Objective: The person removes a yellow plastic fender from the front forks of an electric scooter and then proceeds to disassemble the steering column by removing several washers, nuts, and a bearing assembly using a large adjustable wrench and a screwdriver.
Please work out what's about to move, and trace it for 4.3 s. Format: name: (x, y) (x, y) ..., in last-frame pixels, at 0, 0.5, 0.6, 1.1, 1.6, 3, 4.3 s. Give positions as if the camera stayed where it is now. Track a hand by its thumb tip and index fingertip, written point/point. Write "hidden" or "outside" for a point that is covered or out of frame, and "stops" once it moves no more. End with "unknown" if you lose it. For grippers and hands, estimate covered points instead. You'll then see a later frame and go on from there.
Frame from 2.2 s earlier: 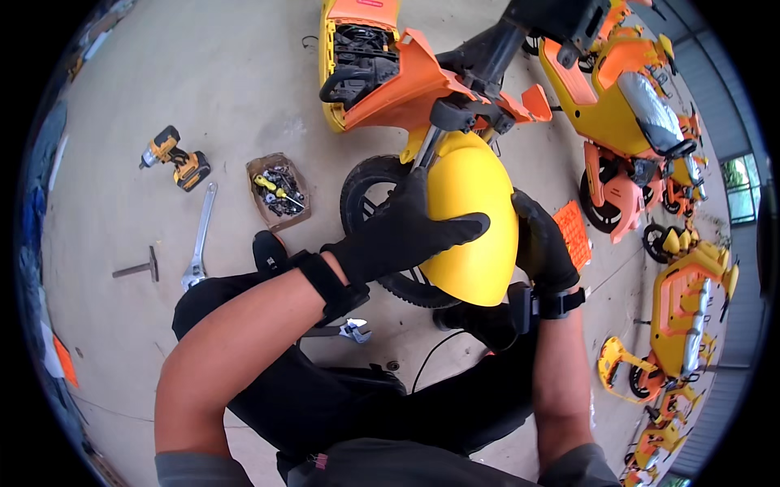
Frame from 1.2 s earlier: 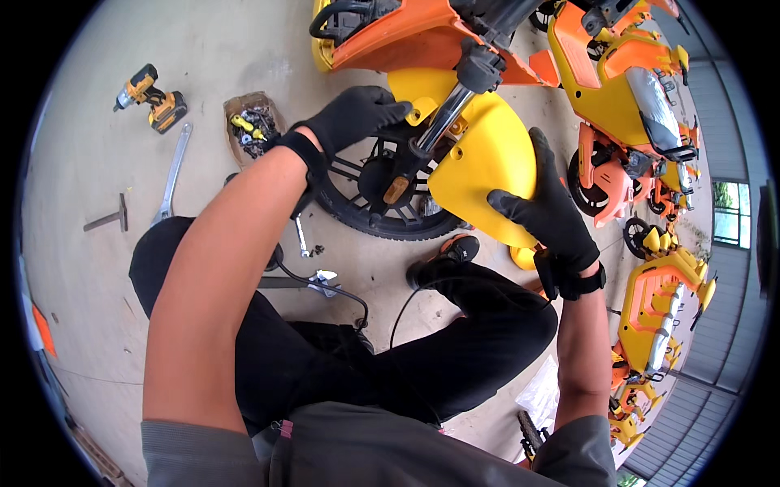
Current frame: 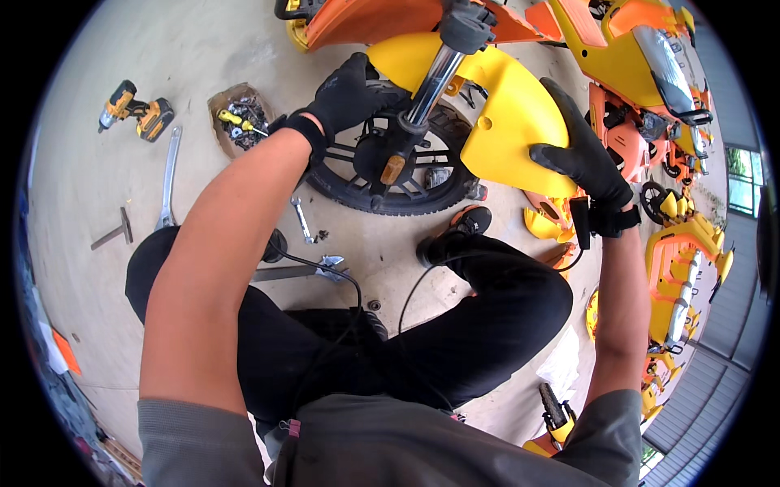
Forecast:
yellow plastic fender: (502, 112) (585, 177) (584, 192) (557, 248) (586, 166) stops
scooter front wheel and fork: (390, 152) (406, 150) (412, 151) (399, 156) (401, 153) (388, 161) (356, 163)
left hand: (406, 98)/(378, 67) (382, 95)/(371, 76) (368, 92)/(360, 74) (335, 87)/(337, 83) (335, 87)/(337, 82) (313, 113)/(308, 101) (312, 134)/(308, 125)
right hand: (532, 150)/(543, 87) (619, 225)/(623, 191) (605, 226)/(607, 210) (576, 262)/(564, 252) (623, 236)/(622, 254) (446, 166)/(461, 136) (338, 221)/(372, 183)

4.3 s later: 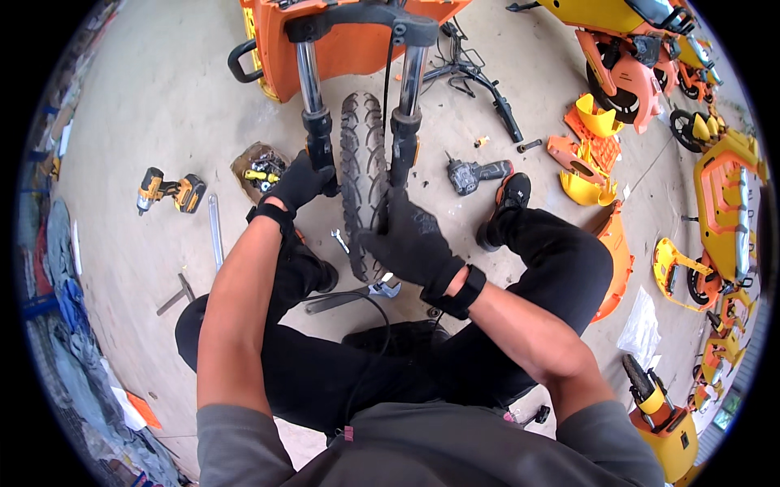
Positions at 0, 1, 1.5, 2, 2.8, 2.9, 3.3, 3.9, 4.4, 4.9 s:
left hand: (329, 169)/(325, 162) (329, 148)/(327, 130) (318, 145)/(326, 132) (339, 134)/(326, 118) (354, 151)/(317, 115) (351, 153)/(317, 119) (355, 153)/(332, 128) (353, 152)/(324, 123) (346, 143)/(322, 119) (342, 143)/(325, 119)
right hand: (362, 237)/(385, 196) (364, 242)/(381, 194) (362, 236)/(378, 203) (367, 237)/(381, 183) (364, 236)/(392, 186) (367, 235)/(394, 188) (400, 229)/(414, 185) (389, 232)/(410, 191) (359, 231)/(386, 189) (362, 228)/(388, 188)

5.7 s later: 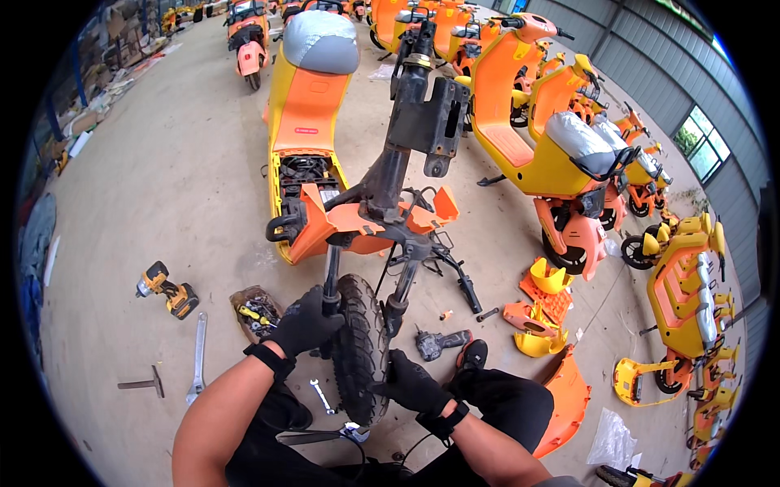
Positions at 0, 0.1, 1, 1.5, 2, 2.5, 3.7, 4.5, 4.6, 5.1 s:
scooter front wheel and fork: (360, 347) (363, 348) (374, 342) (369, 339) (376, 337) (376, 339) (380, 343) (355, 355) (362, 362) (384, 373)
left hand: (341, 318)/(329, 300) (341, 322)/(331, 304) (373, 349)/(361, 330) (380, 353)/(368, 331) (386, 344)/(377, 325) (388, 344)/(373, 324) (394, 324)/(386, 310) (371, 351)/(366, 327) (375, 356)/(368, 331) (417, 105)/(393, 85)
right hand: (369, 388)/(387, 364) (380, 387)/(390, 360) (414, 360)/(433, 329) (421, 340)/(440, 318) (519, 135)/(510, 135) (420, 70)/(421, 79) (407, 63)/(407, 76) (415, 85)/(404, 86) (417, 84)/(408, 91) (430, 103)/(425, 96)

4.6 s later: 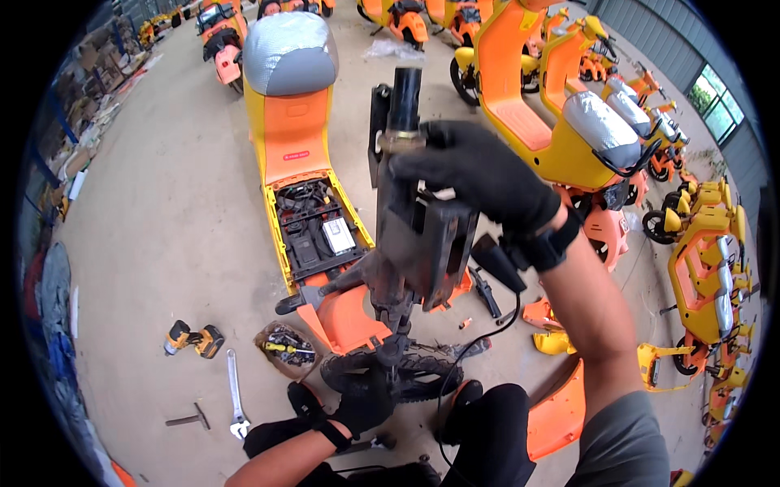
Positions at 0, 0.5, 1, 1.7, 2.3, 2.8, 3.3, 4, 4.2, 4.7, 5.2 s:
scooter front wheel and fork: (392, 375) (418, 382) stops
thin metal ring washer: (402, 134) (402, 134) (405, 150) (402, 104) (353, 62) (364, 156) (322, 184) (275, 348) (263, 407) hidden hidden
left hand: (400, 395)/(393, 372) (410, 223)/(376, 176) (416, 202)/(391, 171) (401, 154)/(386, 119) (340, 109)/(333, 65) (367, 226)/(347, 159) (342, 251)/(316, 186) (297, 363)/(288, 347) (293, 409)/(283, 400) (308, 389)/(298, 388) (327, 399)/(314, 392)
right hand: (409, 167)/(399, 168) (429, 193)/(424, 165) (428, 232)/(434, 204) (437, 225)/(433, 197) (434, 226)/(430, 198) (442, 222)/(439, 192) (436, 181)/(427, 154) (474, 202)/(462, 185) (495, 210)/(479, 202) (507, 232)/(506, 191) (491, 199)/(506, 197)

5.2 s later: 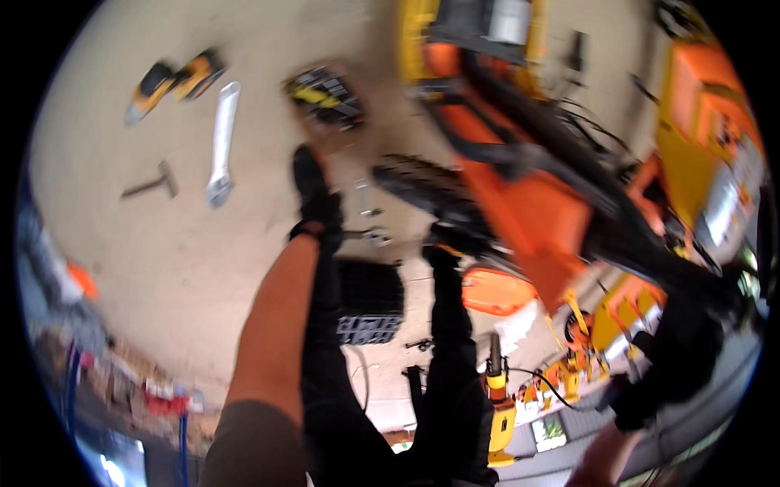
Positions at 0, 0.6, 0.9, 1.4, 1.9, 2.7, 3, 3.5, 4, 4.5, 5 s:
left hand: (341, 177)/(327, 163) (697, 322)/(738, 273) (718, 310)/(751, 269) (716, 308)/(746, 265) (714, 317)/(747, 271) (720, 313)/(757, 282) (713, 310)/(755, 282) unknown
right hand: (702, 334)/(701, 314) (695, 331)/(696, 306) (685, 328)/(690, 308) (688, 338)/(695, 316) (692, 337)/(699, 315) (691, 326)/(703, 301) (721, 319)/(738, 293) (731, 327)/(741, 288) (731, 333)/(742, 294) (730, 336)/(742, 295) (726, 328)/(740, 290)

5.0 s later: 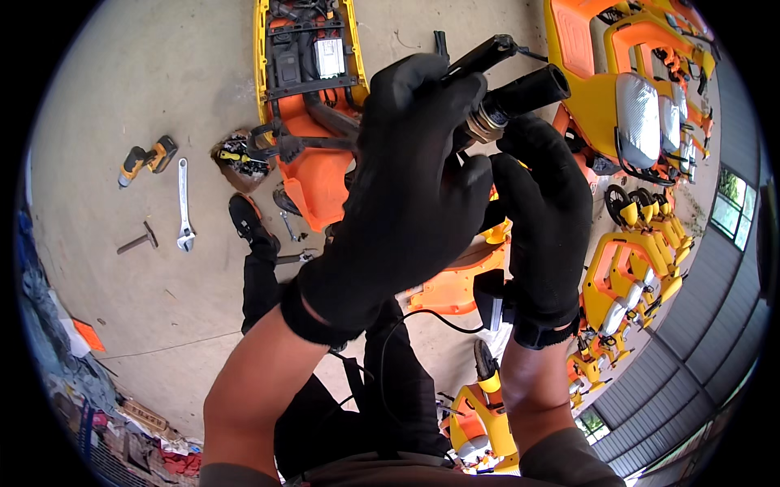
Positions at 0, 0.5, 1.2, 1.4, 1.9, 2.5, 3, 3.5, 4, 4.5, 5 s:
brass-colored steering nut: (485, 119) (480, 115) (485, 114) (486, 118) (486, 119) (487, 116) (490, 117) (482, 117) (487, 102) (494, 102) (487, 104)
left hand: (463, 161)/(480, 85) (459, 199)/(481, 109) (454, 153)/(474, 73) (458, 167)/(483, 87) (450, 169)/(480, 88) (447, 177)/(481, 85) (451, 163)/(485, 88) (447, 165)/(478, 82) (446, 153)/(474, 76) (466, 145)/(481, 85) (465, 151)/(476, 88)
right hand: (504, 158)/(516, 114) (498, 164)/(513, 117) (501, 170)/(520, 121) (497, 171)/(516, 122) (499, 162)/(515, 108) (502, 162)/(519, 112) (499, 164)/(517, 115) (501, 157)/(518, 111) (475, 134)/(502, 120) (483, 133)/(495, 108) (492, 132)/(499, 103)

